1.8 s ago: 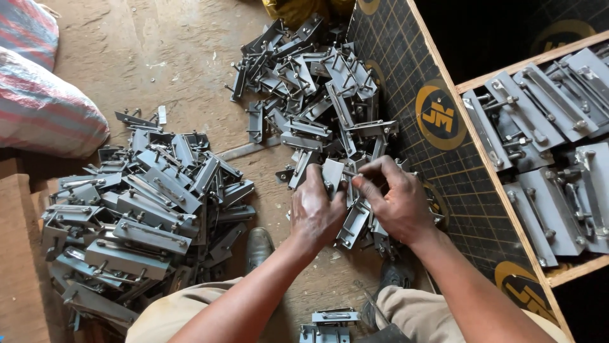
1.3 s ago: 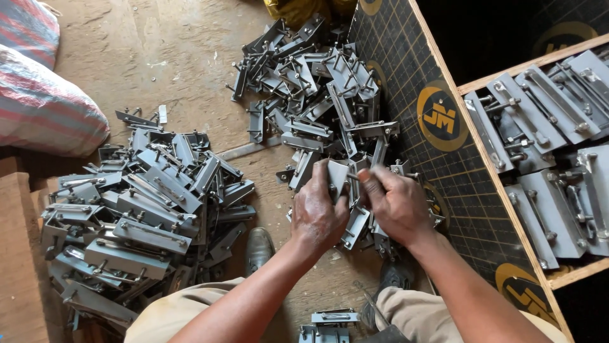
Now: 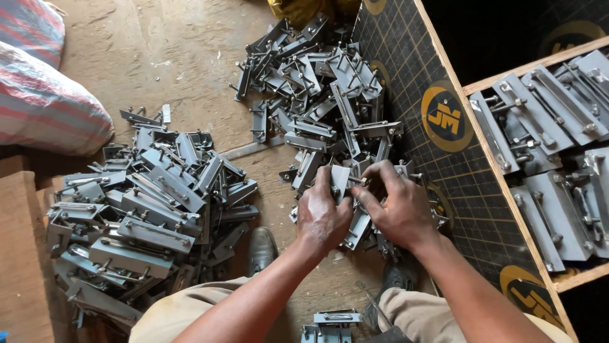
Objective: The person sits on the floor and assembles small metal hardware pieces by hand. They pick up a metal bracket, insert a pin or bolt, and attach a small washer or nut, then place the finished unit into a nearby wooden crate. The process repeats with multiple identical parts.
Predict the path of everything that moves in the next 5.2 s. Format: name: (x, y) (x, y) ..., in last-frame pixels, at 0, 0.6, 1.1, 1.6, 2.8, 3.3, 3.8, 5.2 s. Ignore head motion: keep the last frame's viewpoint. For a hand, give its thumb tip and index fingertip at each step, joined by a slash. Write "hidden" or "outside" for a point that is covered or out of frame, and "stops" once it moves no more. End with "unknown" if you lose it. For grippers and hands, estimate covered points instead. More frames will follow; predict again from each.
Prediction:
grey metal angle bracket with bolts: (339, 183) (341, 182) (343, 183) (342, 183) (346, 182) (350, 214) (349, 212) (324, 171)
left hand: (350, 200)/(337, 176) (354, 200)/(340, 175) (354, 194)/(339, 173) (350, 196)/(337, 174) (373, 199)/(351, 169) (344, 168)/(349, 177) (339, 168)/(346, 176) (322, 147)/(312, 151)
right hand: (358, 187)/(368, 183) (357, 184)/(370, 188) (362, 181)/(369, 204) (361, 183)/(367, 201) (360, 178)/(364, 175) (366, 179)/(363, 181) (372, 167)/(366, 191) (356, 193)/(352, 198)

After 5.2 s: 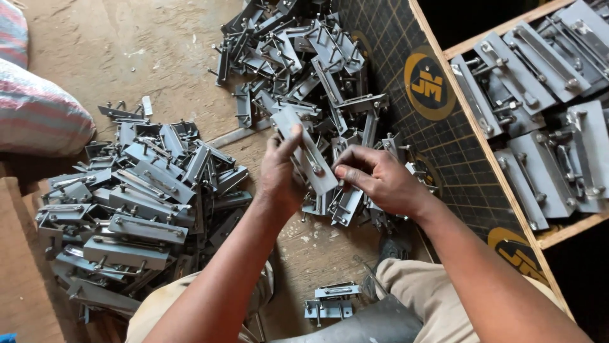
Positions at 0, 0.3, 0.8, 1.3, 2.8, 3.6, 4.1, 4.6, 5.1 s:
grey metal angle bracket with bolts: (304, 151) (300, 158) (297, 157) (303, 161) (298, 157) (300, 162) stops
right hand: (335, 169)/(333, 175) (325, 186)/(326, 179) (330, 175)/(331, 179) (333, 170)/(347, 203) (330, 187)/(336, 195) (329, 183)/(347, 204) (334, 180)/(350, 208) (327, 190)/(337, 202) (324, 183)/(351, 216)

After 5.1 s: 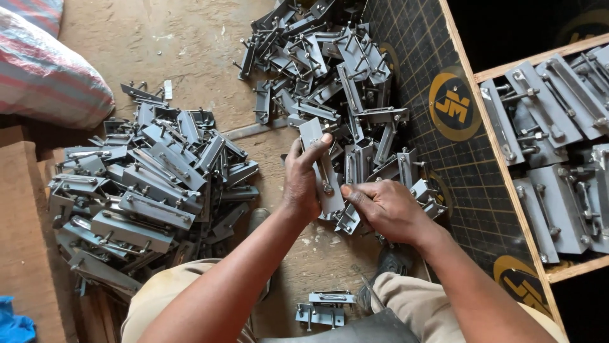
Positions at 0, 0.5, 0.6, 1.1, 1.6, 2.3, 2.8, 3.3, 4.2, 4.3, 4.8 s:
grey metal angle bracket with bolts: (323, 167) (321, 166) (324, 169) (327, 169) (357, 161) (351, 135) (159, 126) (122, 140) stops
left hand: (333, 134)/(323, 135) (334, 138)/(320, 133) (334, 143)/(320, 136) (308, 137)/(350, 125) (330, 148)/(342, 148) (280, 146)/(272, 138) (110, 107)/(119, 117) (50, 122)/(68, 130) (228, 97)/(247, 104) (237, 102)/(257, 107) (220, 99)/(232, 106)
right hand: (344, 187)/(365, 223) (341, 193)/(349, 206) (344, 183)/(361, 219) (377, 151)/(352, 168) (387, 156)/(360, 150) (364, 194)/(351, 174) (129, 140)/(135, 115) (60, 158)/(96, 141) (207, 201)/(220, 217) (207, 198)/(220, 210) (298, 205)/(307, 202)

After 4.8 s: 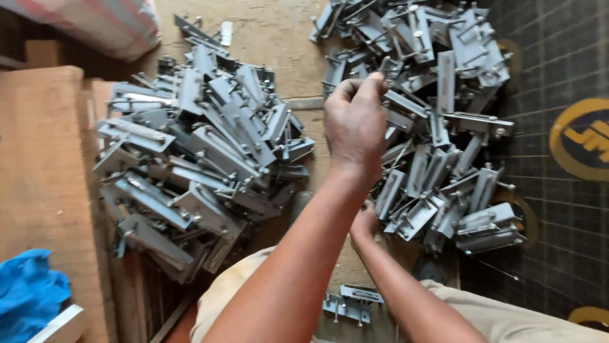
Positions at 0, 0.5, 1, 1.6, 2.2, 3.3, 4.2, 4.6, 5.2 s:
grey metal angle bracket with bolts: (389, 193) (389, 193) (397, 185) (437, 168) (530, 188) (546, 218) (522, 216) (515, 216) (516, 217)
left hand: (385, 82)/(387, 91) (430, 98)/(428, 111) (436, 104)/(435, 115) (449, 107)/(419, 117) (527, 156)/(501, 164) (580, 183)/(554, 187) (536, 180)/(523, 185) (533, 184)/(519, 190) (545, 186)/(506, 183)
right hand: (353, 198)/(361, 196) (383, 197)/(400, 186) (385, 190)/(415, 176) (447, 161)/(450, 152) (576, 157)/(534, 141) (587, 189)/(572, 187) (573, 190)/(545, 200) (569, 187)/(534, 219) (554, 194)/(523, 232)

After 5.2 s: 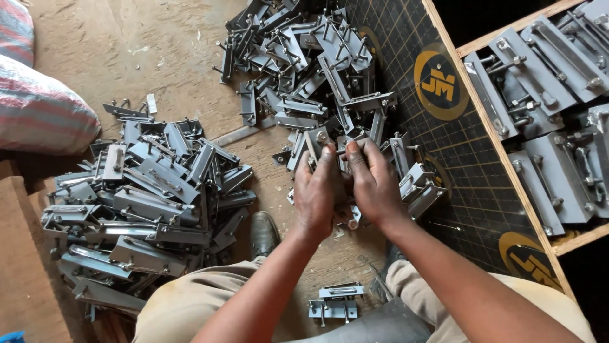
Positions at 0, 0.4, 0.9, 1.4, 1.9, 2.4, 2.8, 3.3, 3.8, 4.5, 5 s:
grey metal angle bracket with bolts: (331, 174) (340, 181) (338, 182) (330, 174) (327, 174) (328, 176) (328, 176) (333, 181) (313, 171) (305, 170) (299, 163)
left hand: (332, 143)/(331, 148) (334, 150)/(314, 161) (337, 146)/(337, 159) (331, 145)/(334, 158) (324, 143)/(330, 152) (328, 147)/(334, 154) (328, 146)/(336, 152) (332, 149)/(339, 154) (305, 141)/(311, 149) (297, 140)/(303, 153) (287, 137)/(296, 149)
right hand: (353, 146)/(352, 184) (354, 148)/(350, 176) (353, 148)/(350, 170) (347, 150)/(347, 157) (340, 154)/(347, 172) (347, 147)/(349, 165) (346, 149)/(352, 160) (358, 144)/(359, 164) (342, 186)/(345, 179) (331, 162)/(346, 189) (330, 185)/(335, 173)

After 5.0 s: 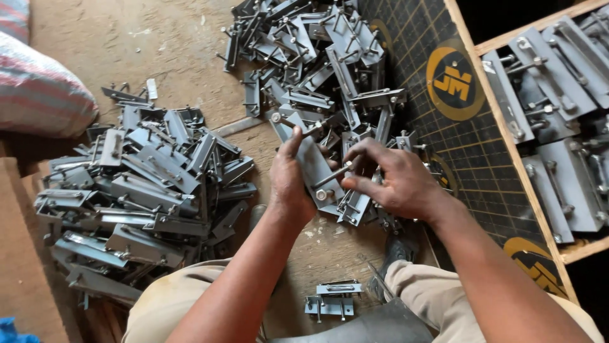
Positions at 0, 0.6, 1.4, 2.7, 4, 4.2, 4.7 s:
grey metal angle bracket with bolts: (309, 159) (312, 163) (320, 165) (318, 164) (336, 175) (339, 178) (329, 164)
left hand: (299, 131)/(307, 144) (307, 138)/(315, 151) (312, 133)/(319, 146) (316, 134)/(324, 150) (343, 144)/(344, 153) (350, 148)/(351, 154) (329, 132)/(327, 144)
right hand: (342, 183)/(347, 171) (344, 183)/(355, 179) (348, 176)/(364, 186) (344, 179)/(361, 184) (361, 147)/(362, 156) (367, 144)/(363, 158) (359, 154)/(364, 132)

